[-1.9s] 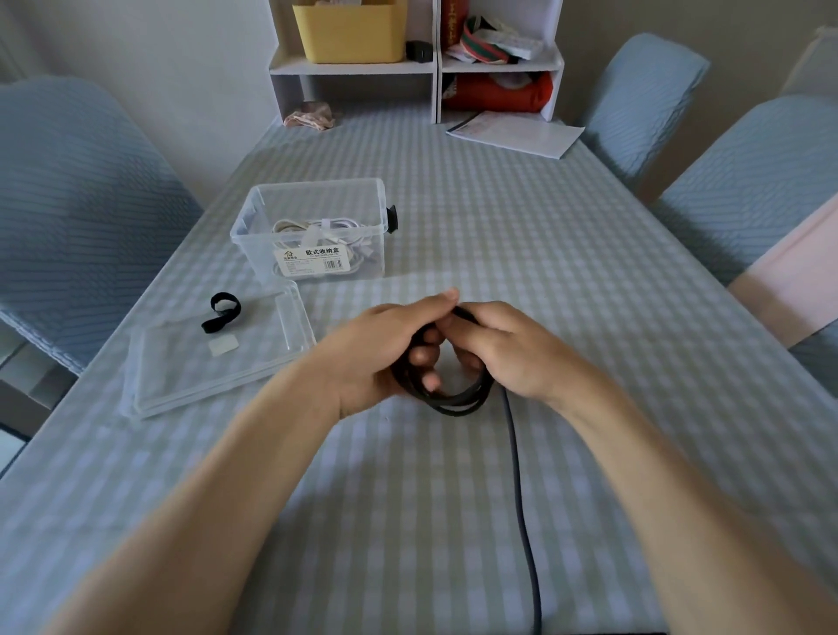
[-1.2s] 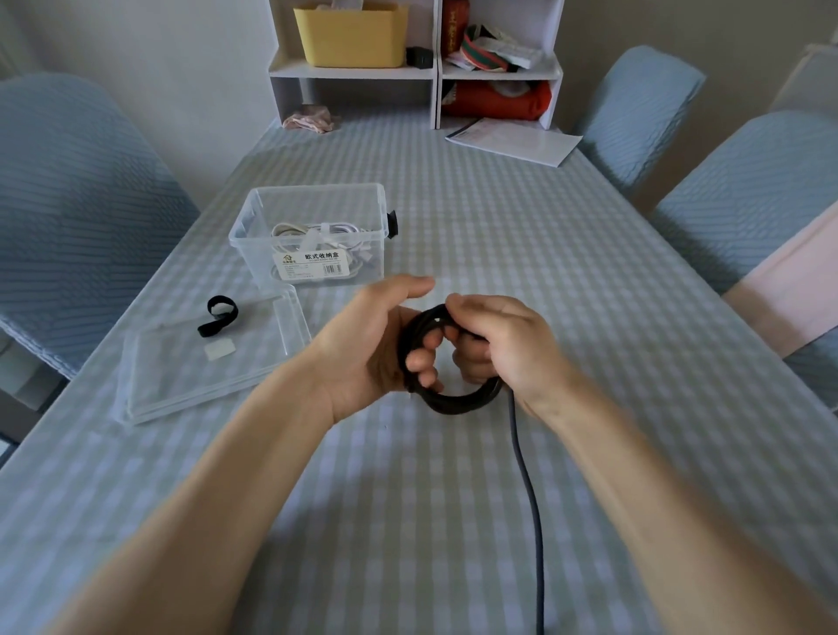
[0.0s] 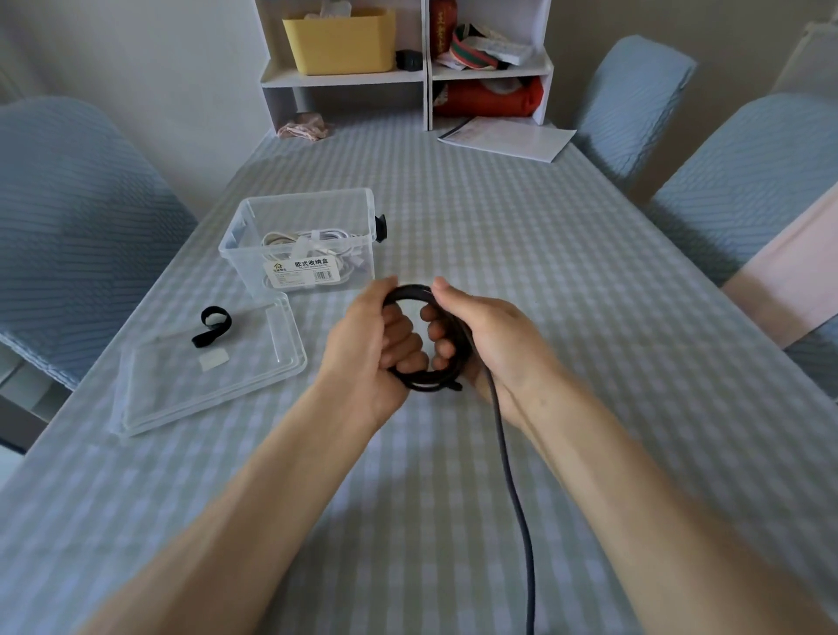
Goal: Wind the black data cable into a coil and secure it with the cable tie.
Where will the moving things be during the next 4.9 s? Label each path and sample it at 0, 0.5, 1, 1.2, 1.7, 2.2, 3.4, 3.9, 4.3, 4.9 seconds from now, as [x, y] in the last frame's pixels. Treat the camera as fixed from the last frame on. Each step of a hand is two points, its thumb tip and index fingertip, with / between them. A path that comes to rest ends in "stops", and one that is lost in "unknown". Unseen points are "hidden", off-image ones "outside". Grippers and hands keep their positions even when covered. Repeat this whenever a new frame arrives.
black data cable: [428, 338] [419, 337] [385, 307] [402, 314] [435, 305] [432, 341] [412, 342] [426, 376] [430, 328] [403, 333]
left hand: [402, 283]/[380, 322] [395, 274]/[376, 318] [350, 256]/[340, 309] [365, 266]/[361, 320] [397, 269]/[399, 311] [416, 281]/[392, 320] [386, 292]/[380, 322] [406, 323]/[424, 344] [398, 278]/[416, 287] [380, 281]/[362, 306]
right hand: [427, 286]/[416, 319] [421, 292]/[404, 319] [400, 303]/[404, 353] [421, 299]/[405, 322] [449, 287]/[453, 301] [429, 311]/[439, 327] [421, 321]/[406, 334] [419, 330]/[418, 362] [446, 297]/[430, 312] [426, 325]/[407, 303]

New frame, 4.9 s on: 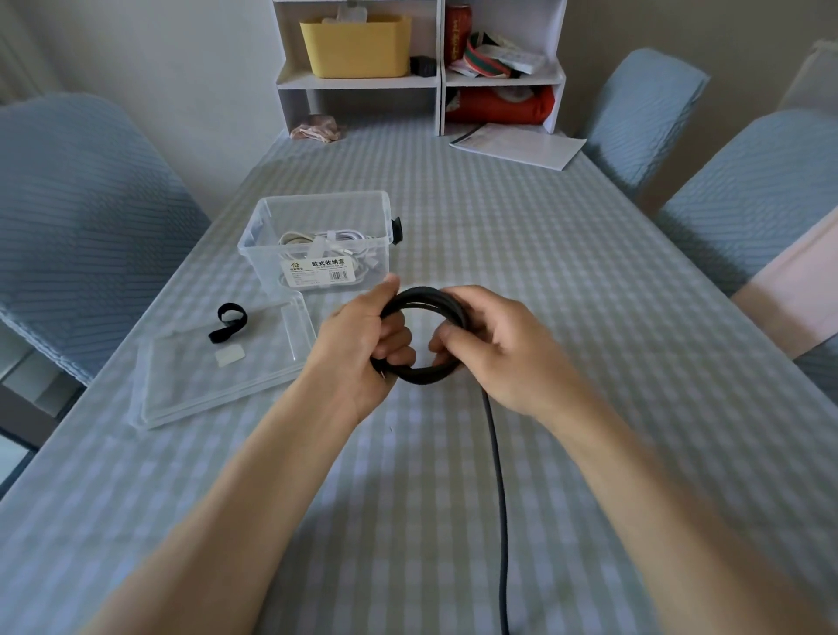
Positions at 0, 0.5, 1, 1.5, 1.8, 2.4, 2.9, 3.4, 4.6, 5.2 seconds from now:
black data cable: [422, 335] [420, 328] [437, 368] [371, 303] [401, 315] [432, 374] [422, 323] [429, 344] [425, 363] [447, 357]
left hand: [400, 283]/[383, 308] [405, 271]/[384, 298] [444, 291]/[431, 320] [338, 267]/[327, 287] [372, 276]/[357, 297] [449, 307]/[443, 331] [402, 268]/[375, 293] [404, 303]/[392, 319] [426, 304]/[412, 324] [435, 298]/[438, 321]
right hand: [445, 328]/[427, 306] [432, 319]/[425, 327] [438, 307]/[434, 339] [456, 347]/[425, 347] [411, 321]/[414, 338] [434, 334]/[436, 353] [433, 322]/[446, 338] [442, 325]/[424, 307] [436, 330]/[445, 361] [442, 314]/[450, 340]

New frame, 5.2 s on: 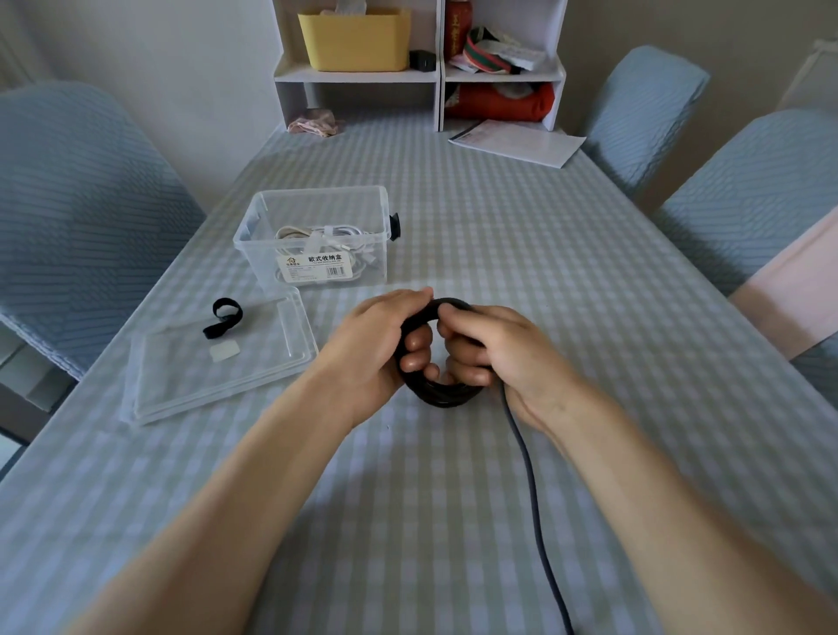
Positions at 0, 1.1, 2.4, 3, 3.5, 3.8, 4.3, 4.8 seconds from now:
black data cable: [443, 354] [441, 353] [424, 329] [366, 302] [383, 299] [399, 305] [422, 325] [427, 354]
left hand: [431, 293]/[434, 316] [424, 292]/[430, 318] [393, 266]/[386, 293] [331, 262]/[326, 274] [344, 257]/[343, 281] [360, 258]/[355, 288] [395, 292]/[398, 301] [433, 291]/[419, 310]
right hand: [439, 309]/[446, 336] [442, 300]/[437, 338] [430, 304]/[419, 317] [466, 295]/[434, 324] [423, 296]/[399, 323] [416, 309]/[413, 325] [447, 306]/[440, 325] [434, 321]/[430, 331]

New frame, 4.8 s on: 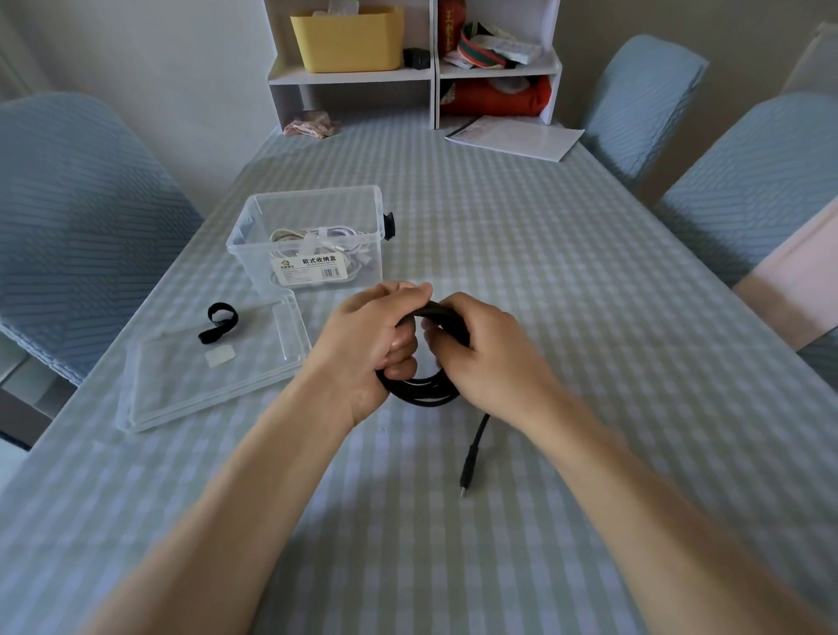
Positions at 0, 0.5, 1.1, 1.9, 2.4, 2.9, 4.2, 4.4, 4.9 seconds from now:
black data cable: [424, 355] [431, 344] [441, 353] [440, 356] [467, 345] [481, 344] [448, 339] stops
left hand: [429, 292]/[415, 311] [418, 290]/[407, 309] [439, 297]/[430, 317] [432, 289]/[440, 317] [441, 309]/[448, 310] [448, 293]/[460, 304] [413, 346]/[425, 307] [411, 343]/[419, 329] [417, 356]/[426, 350]
right hand: [431, 322]/[427, 331] [431, 323]/[419, 318] [456, 348]/[457, 341] [438, 290]/[443, 328] [478, 282]/[487, 302] [497, 286]/[504, 297] [446, 282]/[440, 314] [443, 294]/[437, 316] [453, 301]/[441, 320]

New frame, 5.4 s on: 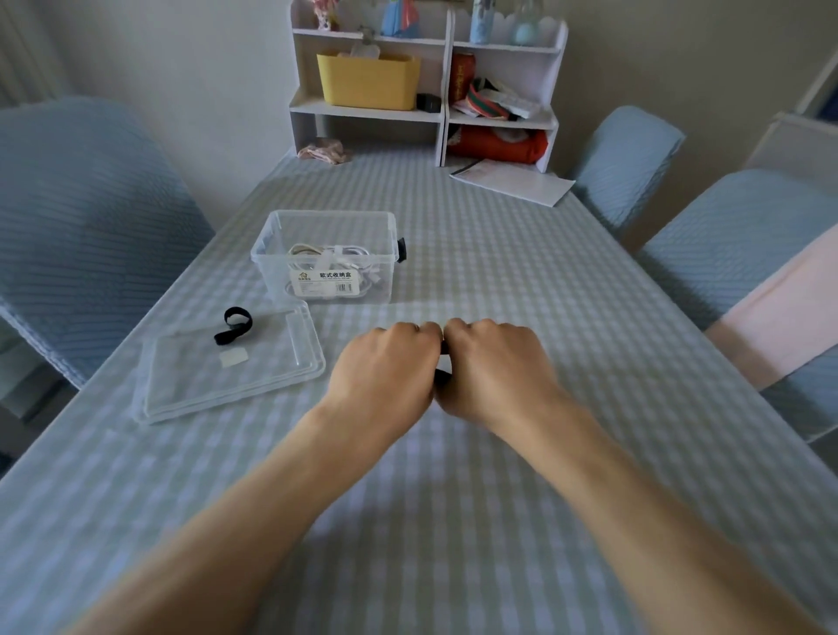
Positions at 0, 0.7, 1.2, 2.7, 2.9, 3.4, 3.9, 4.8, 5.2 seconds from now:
black data cable: [443, 364] [409, 388] [398, 391] [175, 354] [243, 368] [390, 374] [410, 375] [479, 398] [474, 401]
black velcro cable tie: [234, 325] [234, 325] [234, 325] [253, 337] [317, 380] [450, 406] [469, 411] [475, 439] [469, 420]
left hand: [415, 355]/[425, 343] [382, 374]/[382, 374] [353, 420]/[352, 403] [150, 370]/[132, 373] [217, 385]/[207, 377] [364, 392]/[368, 389] [377, 393]/[379, 388] [433, 378]/[429, 385] [457, 398]/[445, 377]
right hand: [430, 360]/[455, 348] [422, 379]/[436, 369] [408, 381]/[412, 383] [251, 337]/[249, 337] [327, 386]/[326, 383] [461, 422]/[464, 423] [462, 410]/[450, 384] [469, 432]/[449, 371] [479, 432]/[453, 379]

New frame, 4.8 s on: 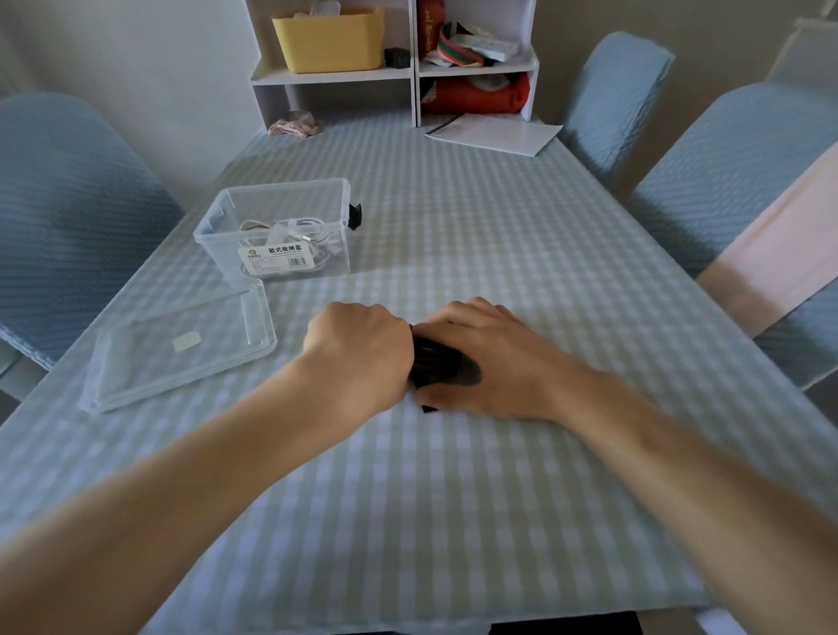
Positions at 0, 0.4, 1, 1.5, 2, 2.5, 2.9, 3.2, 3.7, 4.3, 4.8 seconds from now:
black data cable: [429, 361] [423, 365] [407, 359] [412, 365] [423, 357] [421, 354] [418, 347] [426, 349] [425, 352] [421, 355] [425, 360]
black velcro cable tie: [427, 403] [420, 385] [423, 370] [423, 370] [423, 370] [417, 350] [414, 339] [413, 336] [412, 328] [410, 338] [414, 342]
left hand: [384, 345]/[376, 352] [407, 364]/[391, 343] [403, 389]/[406, 349] [406, 378]/[415, 351] [409, 371]/[415, 351] [408, 368]/[418, 350] [416, 353]/[418, 352] [413, 355]/[413, 356] [418, 338]/[416, 348] [411, 334]/[417, 346] [408, 348]/[431, 348]
right hand: [416, 397]/[398, 337] [422, 395]/[406, 344] [427, 355]/[409, 334] [430, 364]/[414, 334] [448, 395]/[436, 360] [421, 349]/[425, 357] [416, 344]/[417, 343] [414, 316]/[411, 300] [410, 314]/[408, 320] [422, 338]/[409, 335] [425, 342]/[416, 342]

